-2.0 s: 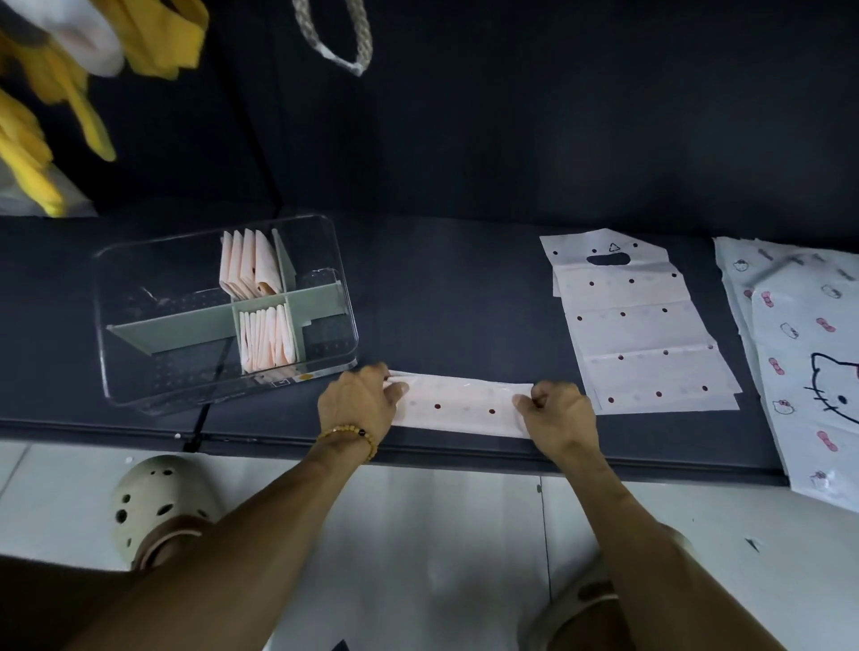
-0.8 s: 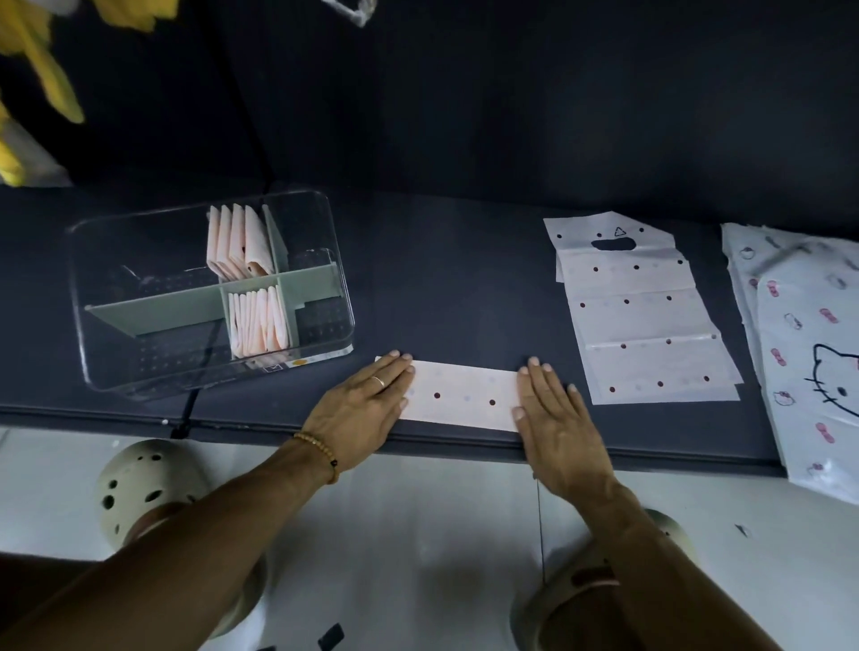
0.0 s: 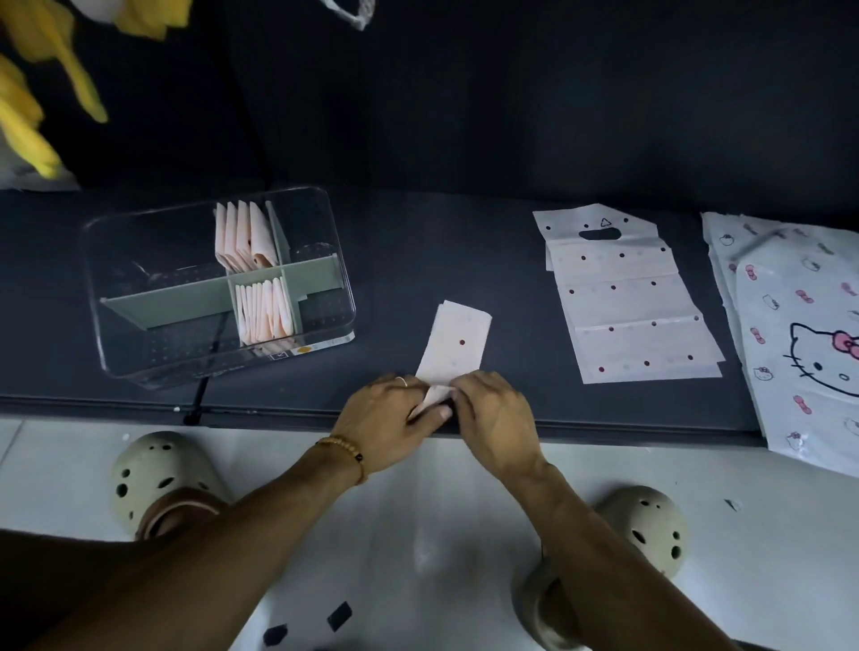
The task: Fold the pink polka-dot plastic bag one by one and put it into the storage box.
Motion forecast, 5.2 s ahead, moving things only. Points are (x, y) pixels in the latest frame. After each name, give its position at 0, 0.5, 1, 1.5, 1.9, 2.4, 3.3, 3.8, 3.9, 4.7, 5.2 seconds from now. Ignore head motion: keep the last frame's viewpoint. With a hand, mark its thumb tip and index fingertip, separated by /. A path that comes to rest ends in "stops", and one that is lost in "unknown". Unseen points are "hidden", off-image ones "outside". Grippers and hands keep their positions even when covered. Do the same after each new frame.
pink polka-dot plastic bag: (452, 352) (446, 356) (451, 363) (446, 368) (461, 375) (454, 375) (351, 248) (277, 212) (252, 204) (254, 225) hidden
left hand: (446, 407)/(435, 397) (434, 352)/(419, 371) (432, 365)/(442, 340) (427, 388)/(419, 370) (446, 372)/(461, 340) (444, 347)/(452, 327) (242, 235)/(223, 229) (212, 250)/(203, 233) (211, 249)/(200, 232) (234, 247)/(228, 237) (531, 299)/(531, 282)
right hand: (458, 394)/(454, 392) (475, 361)/(473, 365) (471, 347)/(475, 350) (475, 391)/(483, 361) (476, 390)/(483, 357) (476, 390)/(482, 355) (380, 253)/(371, 257) (307, 207)/(307, 211) (276, 200)/(282, 203) (348, 186)/(331, 202) (666, 324)/(681, 319)

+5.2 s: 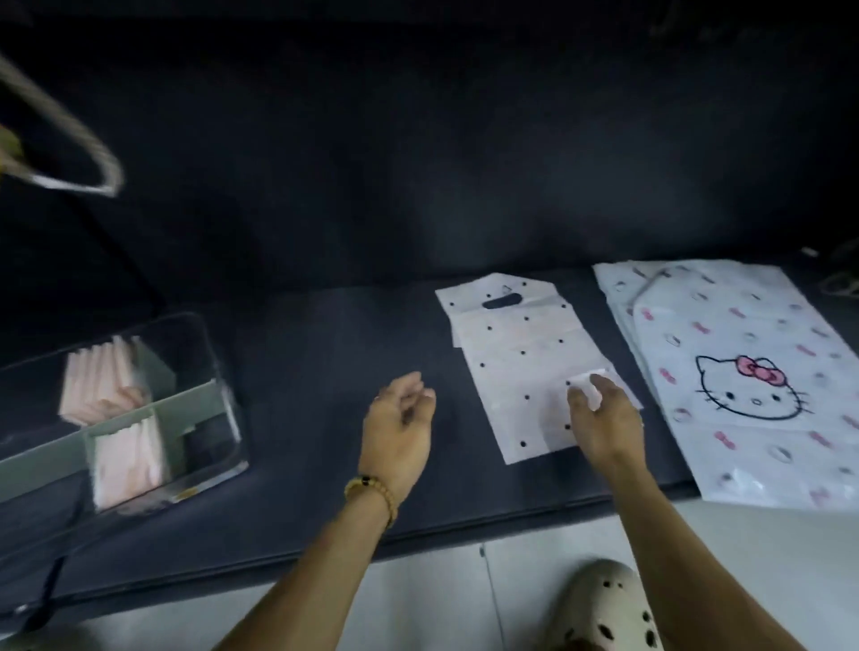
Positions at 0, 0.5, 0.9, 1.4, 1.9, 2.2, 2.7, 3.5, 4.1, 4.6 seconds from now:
pink polka-dot plastic bag: (534, 365) (527, 365) (496, 355) (359, 440) (372, 456) (367, 460) stops
left hand: (427, 391)/(425, 371) (520, 418)/(520, 413) (462, 398)/(468, 396) (293, 480)/(288, 511) (293, 482)/(290, 500) (288, 479)/(272, 509) (292, 485)/(274, 461) (305, 523)/(305, 479) (327, 530)/(322, 479) (298, 498)/(310, 486)
right hand: (573, 386)/(590, 376) (579, 420)/(574, 426) (521, 409)/(531, 407) (436, 497)/(442, 509) (419, 444)/(429, 464) (429, 448)/(429, 460) (429, 434)/(438, 445) (351, 510)/(346, 467) (417, 511)/(408, 498) (414, 488)/(410, 475)

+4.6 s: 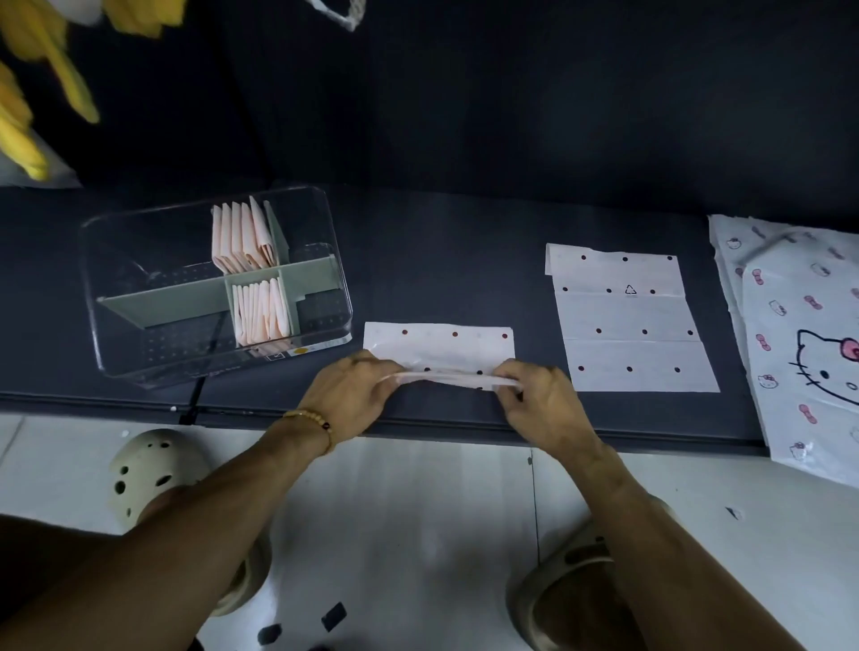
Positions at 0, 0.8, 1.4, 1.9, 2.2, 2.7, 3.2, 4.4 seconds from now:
pink polka-dot plastic bag: (440, 356) (455, 380) (463, 378) (448, 373) (447, 377) (437, 358) (434, 364) (449, 376)
left hand: (395, 374)/(402, 367) (376, 378)/(396, 341) (405, 391)/(413, 350) (406, 398)/(405, 360) (387, 435)/(405, 406) (417, 383)/(412, 398) (419, 363)/(409, 374) (437, 377)/(451, 347)
right hand: (496, 389)/(493, 377) (509, 365)/(520, 373) (424, 391)/(429, 351) (485, 403)/(485, 383) (482, 406)/(478, 382) (458, 368)/(459, 384) (457, 352)/(461, 367) (464, 395)/(471, 363)

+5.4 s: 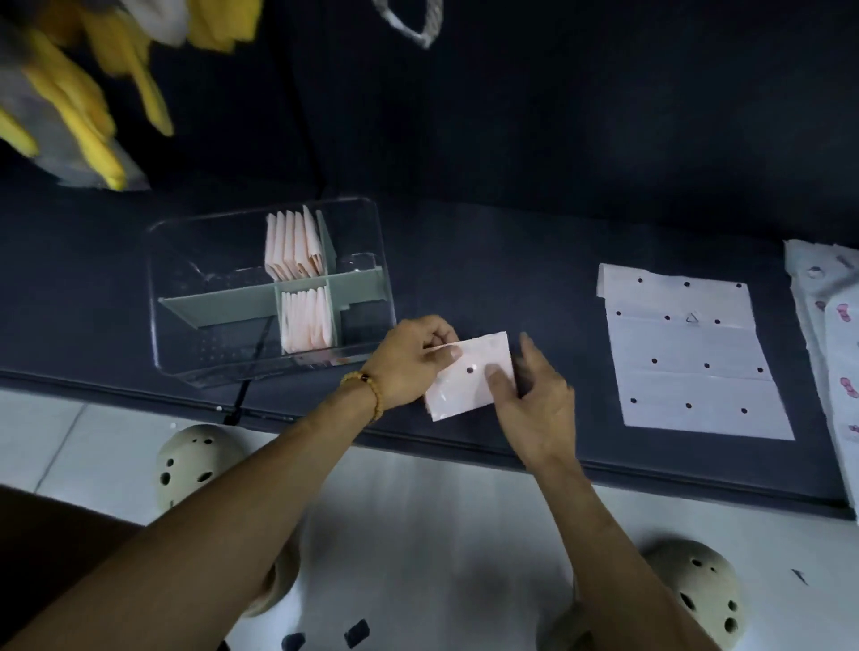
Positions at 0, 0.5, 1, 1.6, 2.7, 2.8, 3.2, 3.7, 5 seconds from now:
pink polka-dot plastic bag: (470, 375) (390, 266) (319, 223) (290, 228) hidden hidden hidden hidden hidden
pink polka-dot plastic bag: (693, 352) (693, 352) (693, 352) (693, 352) (627, 357) (618, 354) (576, 345) (553, 342) (525, 363)
left hand: (456, 348)/(454, 350) (307, 243)/(280, 231) (263, 255)/(250, 238) (276, 257)/(265, 242) (639, 417)/(643, 363) (635, 406)/(639, 372) (562, 357)/(569, 368) (504, 320)/(503, 348) (467, 368)/(453, 382)
right hand: (494, 368)/(512, 339) (409, 274)/(400, 270) (337, 223)/(339, 232) (285, 238)/(295, 242) (697, 420)/(693, 412) (692, 419)/(682, 416) (635, 428)/(680, 358) (636, 369)/(631, 381) (598, 390)/(602, 396)

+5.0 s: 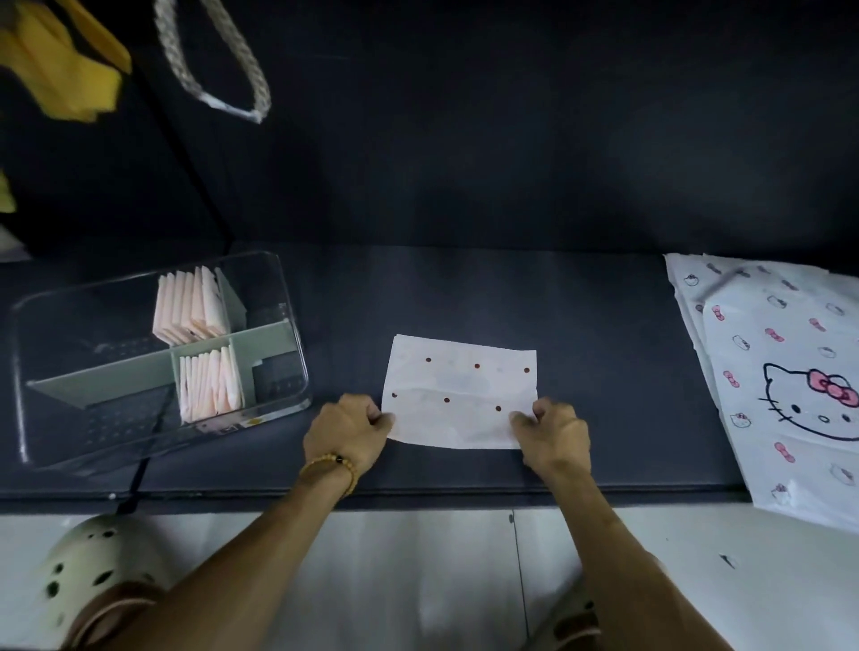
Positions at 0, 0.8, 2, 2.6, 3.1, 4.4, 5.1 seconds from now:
pink polka-dot plastic bag: (459, 393) (468, 386) (460, 415) (460, 424) (465, 425) (436, 447) (430, 419)
left hand: (390, 410)/(377, 427) (422, 429)/(426, 384) (404, 404)/(396, 417) (407, 390)/(374, 396) (418, 432)/(426, 394) (385, 511)/(399, 469) (418, 414)/(397, 444)
right hand: (519, 414)/(525, 419) (434, 429)/(437, 391) (516, 426)/(521, 435) (525, 418)/(527, 422) (528, 423)/(538, 415) (484, 472)/(477, 451) (461, 429)/(460, 426)

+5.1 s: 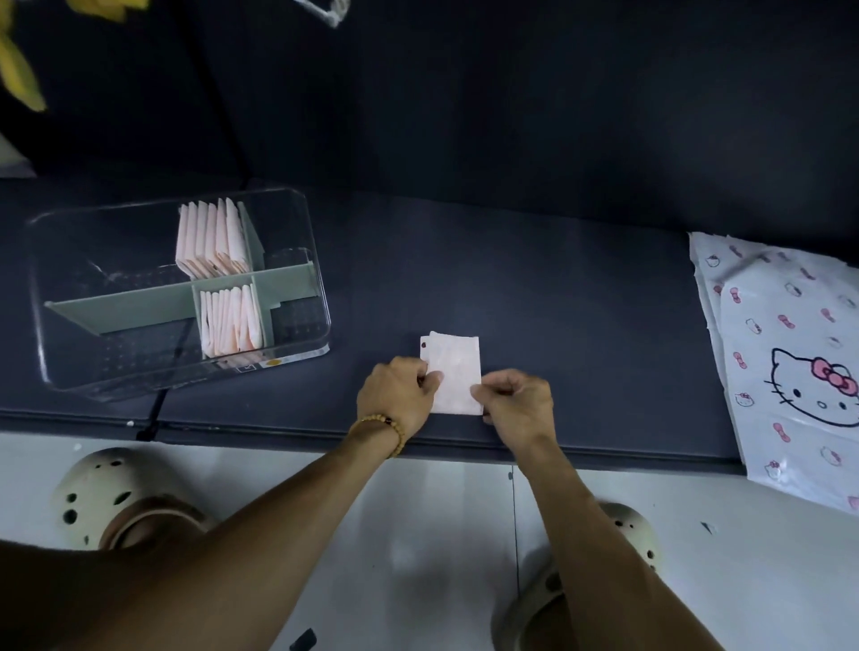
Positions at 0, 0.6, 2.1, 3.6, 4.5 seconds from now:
pink polka-dot plastic bag: (452, 373) (458, 374) (466, 380) (231, 219) (227, 231)
bunch of folded pink bags: (211, 238) (211, 238) (211, 238) (189, 232) (197, 230)
left hand: (436, 369)/(415, 395) (446, 370)/(458, 353) (462, 344)/(458, 322) (186, 250)/(168, 231) (181, 239)/(178, 230)
right hand: (476, 387)/(477, 383) (492, 372)/(484, 373) (487, 402)/(500, 376) (251, 227)/(256, 238) (276, 215)/(277, 208)

